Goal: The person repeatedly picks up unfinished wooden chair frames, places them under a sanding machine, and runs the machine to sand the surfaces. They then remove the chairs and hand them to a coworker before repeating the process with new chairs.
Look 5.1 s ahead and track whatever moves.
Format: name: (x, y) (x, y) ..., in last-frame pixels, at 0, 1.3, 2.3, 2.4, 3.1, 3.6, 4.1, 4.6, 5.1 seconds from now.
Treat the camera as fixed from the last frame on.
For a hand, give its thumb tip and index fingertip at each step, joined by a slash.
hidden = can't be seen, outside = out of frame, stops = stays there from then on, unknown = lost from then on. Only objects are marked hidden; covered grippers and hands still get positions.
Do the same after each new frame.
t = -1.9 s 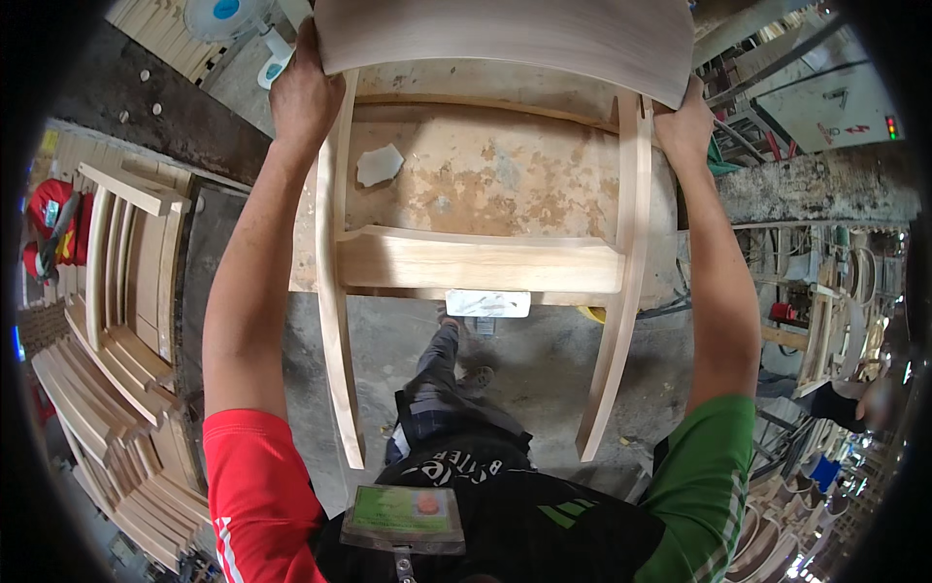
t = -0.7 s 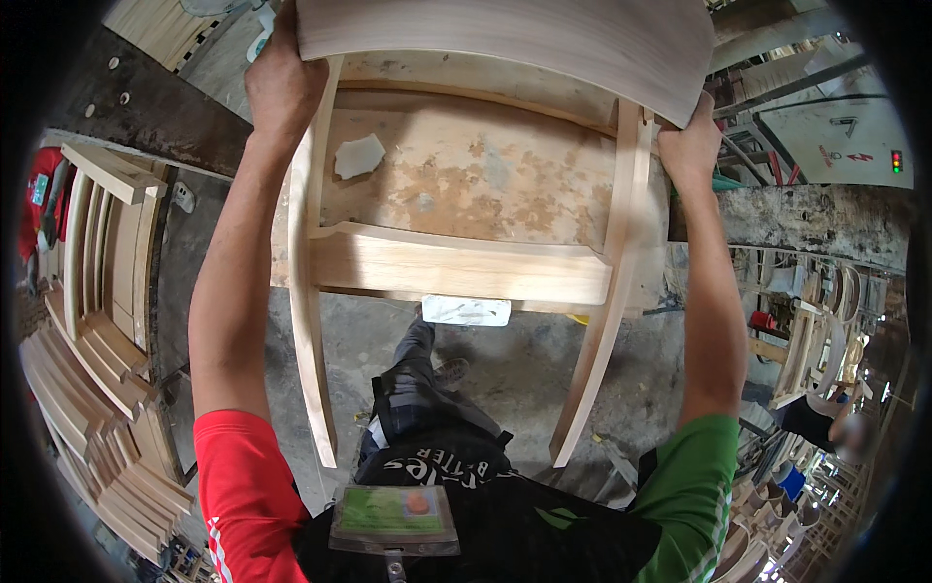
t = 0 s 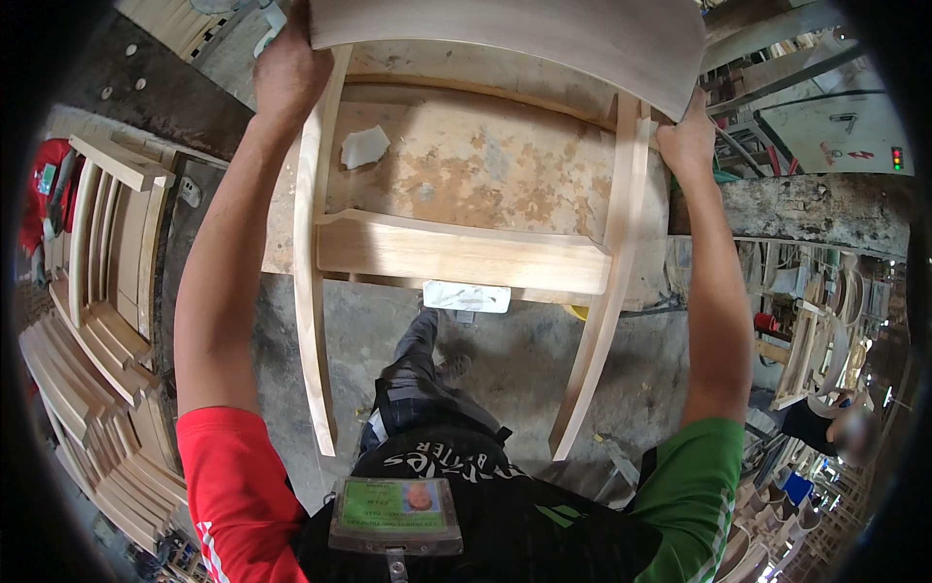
wooden chair frame with curved backrest: (460, 251) (500, 256) (491, 201) (488, 185) (494, 106) (495, 55) (499, 45) stops
left hand: (321, 28)/outside (312, 81)/(299, 48) (319, 355)/(339, 356) (316, 346)/(334, 348) (308, 273)/(329, 288) (300, 195)/(318, 224) (305, 182)/(324, 212) stops
right hand: (662, 113)/(684, 87) (554, 400)/(564, 387) (596, 364)/(594, 360) (599, 348)/(594, 346) (611, 311)/(610, 308) (606, 257)/(605, 263) (610, 242)/(612, 248) (617, 236)/(618, 243) (620, 238)/(621, 246)

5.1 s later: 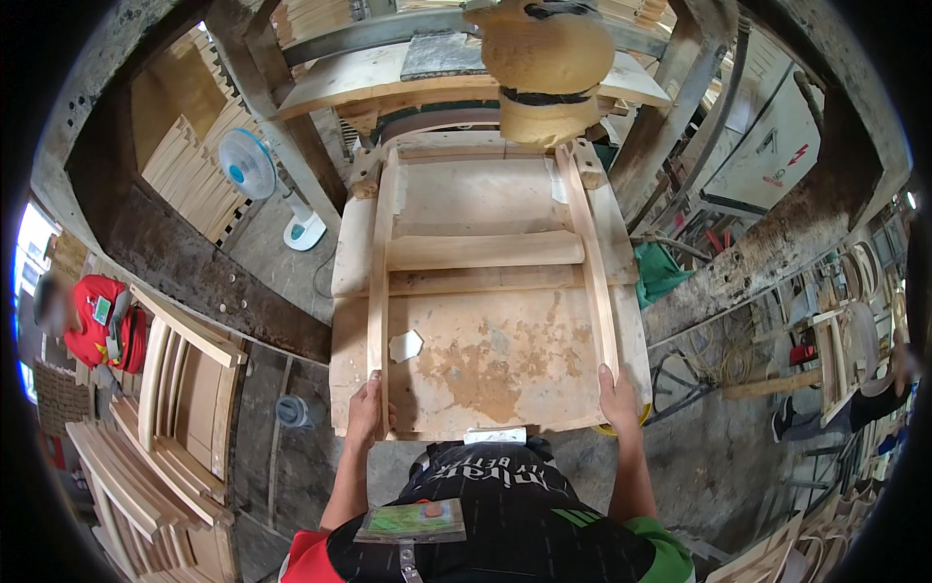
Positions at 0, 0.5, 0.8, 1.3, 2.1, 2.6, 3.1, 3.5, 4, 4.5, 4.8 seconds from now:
wooden chair frame with curved backrest: (485, 251) (483, 248) (485, 248) (482, 247) (485, 249) (486, 248) (485, 248) (485, 249) (477, 251) (485, 265) (475, 274)
left hand: (374, 373)/(388, 389) (371, 372)/(386, 391) (374, 371)/(388, 388) (372, 370)/(386, 388) (374, 371)/(387, 386) (359, 371)/(395, 390) (364, 377)/(387, 397) (366, 378)/(389, 398) (344, 373)/(371, 391) (323, 378)/(345, 394) (315, 390)/(339, 406)
right hand: (604, 368)/(612, 371) (605, 365)/(614, 369) (609, 365)/(620, 366) (608, 364)/(616, 368) (604, 366)/(615, 367) (618, 365)/(595, 370) (612, 370)/(596, 380) (613, 367)/(597, 376) (604, 375)/(587, 384) (589, 403)/(569, 409) (582, 416)/(569, 423)

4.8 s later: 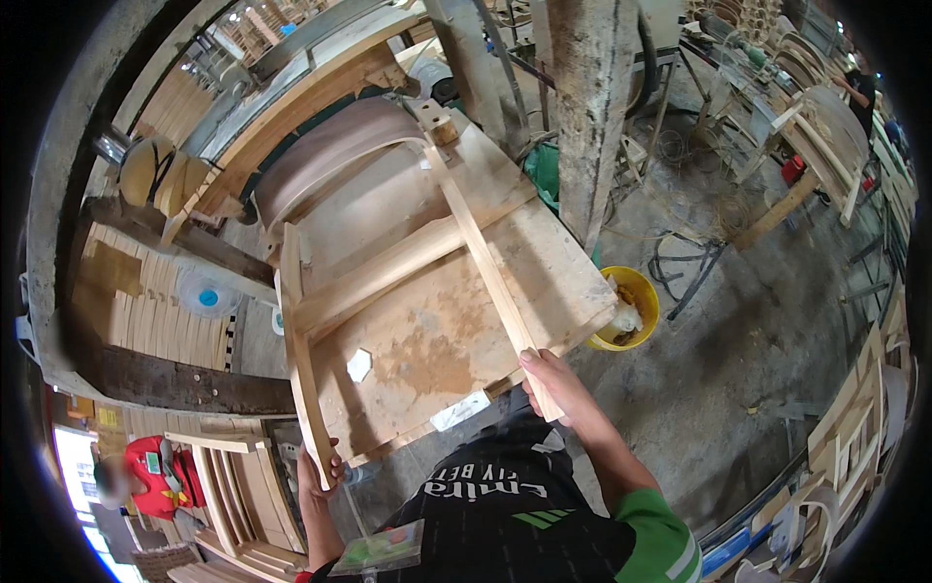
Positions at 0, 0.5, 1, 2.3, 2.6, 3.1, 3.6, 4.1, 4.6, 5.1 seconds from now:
wooden chair frame with curved backrest: (382, 274) (403, 306) (455, 366) (445, 362) (445, 362) (447, 356) (452, 355) (454, 355) (467, 352) (471, 339)
small white wad: (358, 364) (358, 364) (358, 364) (439, 322) (442, 307) (476, 283) stops
left hand: (308, 435)/(334, 440) (345, 477)/(369, 478) (368, 489)/(364, 496) (434, 319)/(436, 316) (426, 247)/(430, 254) (456, 221)/(456, 218) (460, 219)/(455, 213) (454, 200)/(448, 198) (516, 227)/(515, 226) (479, 253)/(482, 244)
right hand: (525, 352)/(523, 365) (574, 392)/(565, 394) (596, 454)/(605, 438) (445, 320)/(449, 316) (455, 307)/(452, 290) (500, 288)/(515, 258) (505, 291)/(518, 259) (507, 291)/(520, 259) (514, 290)/(528, 263) (508, 285)/(527, 263)

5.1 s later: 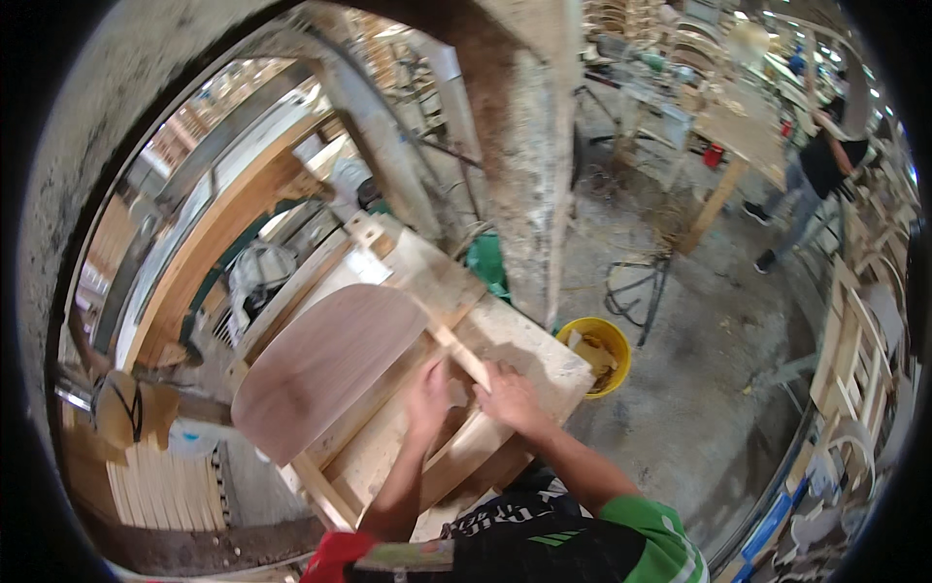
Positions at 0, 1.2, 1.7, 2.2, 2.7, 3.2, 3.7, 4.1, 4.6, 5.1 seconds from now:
wooden chair frame with curved backrest: (459, 445) (503, 491) (646, 495) (819, 294) (789, 220) (763, 177) (743, 127) (736, 121) (724, 114) (724, 110)
left hand: (441, 369)/(441, 358) (418, 494)/(386, 479) (476, 528)/(449, 507) (680, 379)/(665, 363) (694, 270)/(679, 268) (694, 202)/(681, 201) (695, 136)/(687, 141) (691, 128)/(682, 133) (690, 122)/(680, 131) (696, 120)/(682, 115)
right hand: (477, 388)/(488, 360) (590, 480)/(599, 466) (712, 490)/(712, 483) (834, 415)/(830, 412) (830, 321)/(825, 327) (801, 255)/(798, 266) (775, 184)/(776, 191) (768, 169)/(768, 174) (768, 168)/(769, 173) (765, 183)/(765, 192)

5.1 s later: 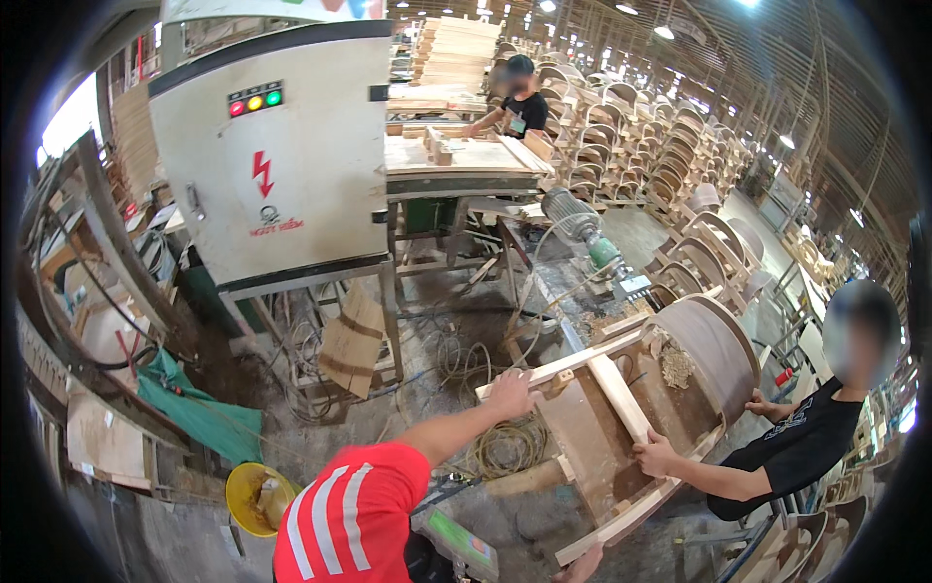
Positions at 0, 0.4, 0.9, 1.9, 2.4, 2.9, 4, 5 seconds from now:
wooden chair frame with curved backrest: (619, 399) (623, 420) stops
left hand: (539, 393)/(527, 373) (340, 555)/(329, 545) outside unknown
right hand: (591, 535)/(591, 539) (464, 558)/(462, 560) (281, 523)/(288, 524) (125, 510)/(130, 512) (58, 431)/(61, 427) unknown

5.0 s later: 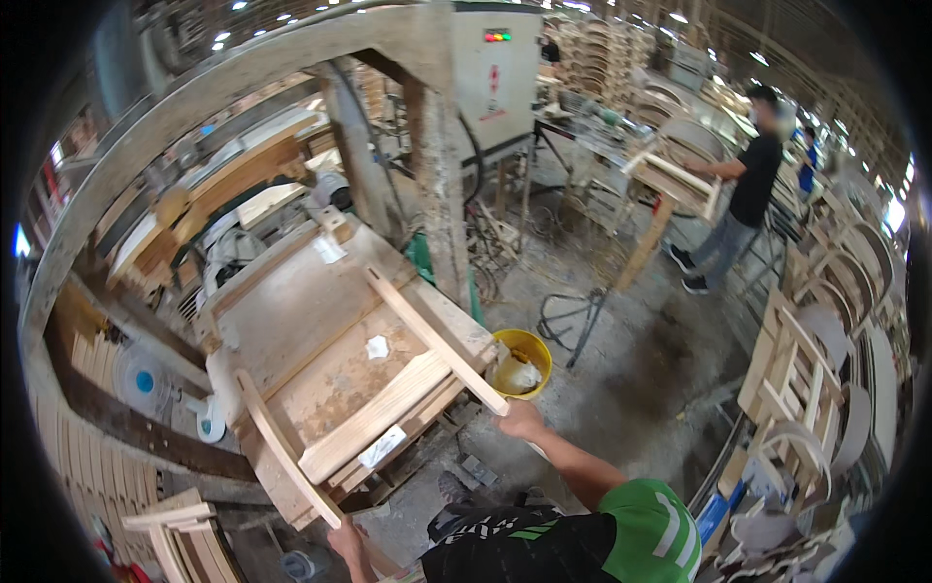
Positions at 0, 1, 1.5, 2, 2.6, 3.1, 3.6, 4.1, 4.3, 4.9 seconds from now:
curved brown backrest panel: hidden hidden hidden hidden (691, 399) (571, 369) (358, 340) (270, 299) (275, 309) (280, 312)
left hand: (348, 512)/(350, 517) (561, 415)/(557, 402) (578, 430)/(579, 427) (603, 438)/(601, 424) (596, 362)/(570, 323) (455, 406)/(435, 360) (286, 413)/(253, 375) (222, 383)/(190, 356) (225, 381)/(191, 356) (229, 383)/(201, 360)

